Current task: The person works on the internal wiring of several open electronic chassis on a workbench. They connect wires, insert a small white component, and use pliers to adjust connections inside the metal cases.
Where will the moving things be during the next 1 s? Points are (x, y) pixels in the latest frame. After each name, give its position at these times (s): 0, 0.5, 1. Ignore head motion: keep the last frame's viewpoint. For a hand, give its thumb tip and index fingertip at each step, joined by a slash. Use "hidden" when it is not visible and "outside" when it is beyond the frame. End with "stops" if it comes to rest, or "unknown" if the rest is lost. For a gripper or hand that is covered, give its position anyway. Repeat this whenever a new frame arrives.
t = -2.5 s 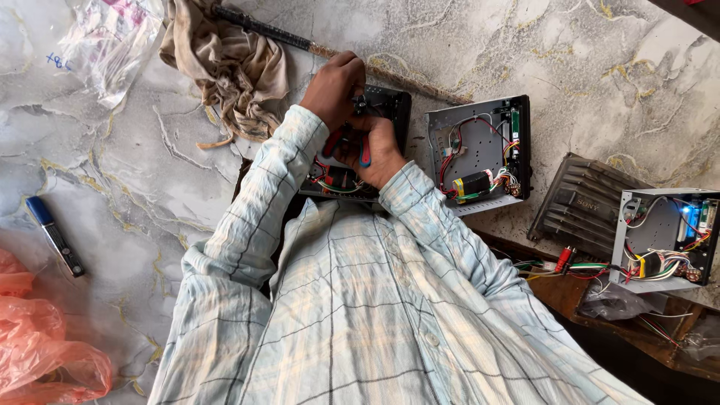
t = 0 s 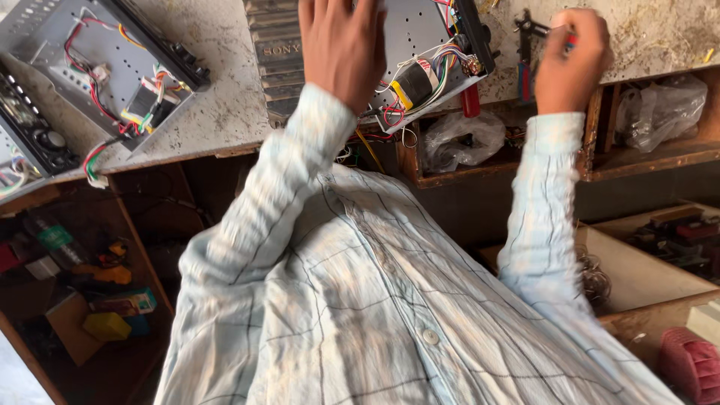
right hand: (549, 20)/(555, 15) (496, 27)/(491, 21) (510, 15)/(504, 22)

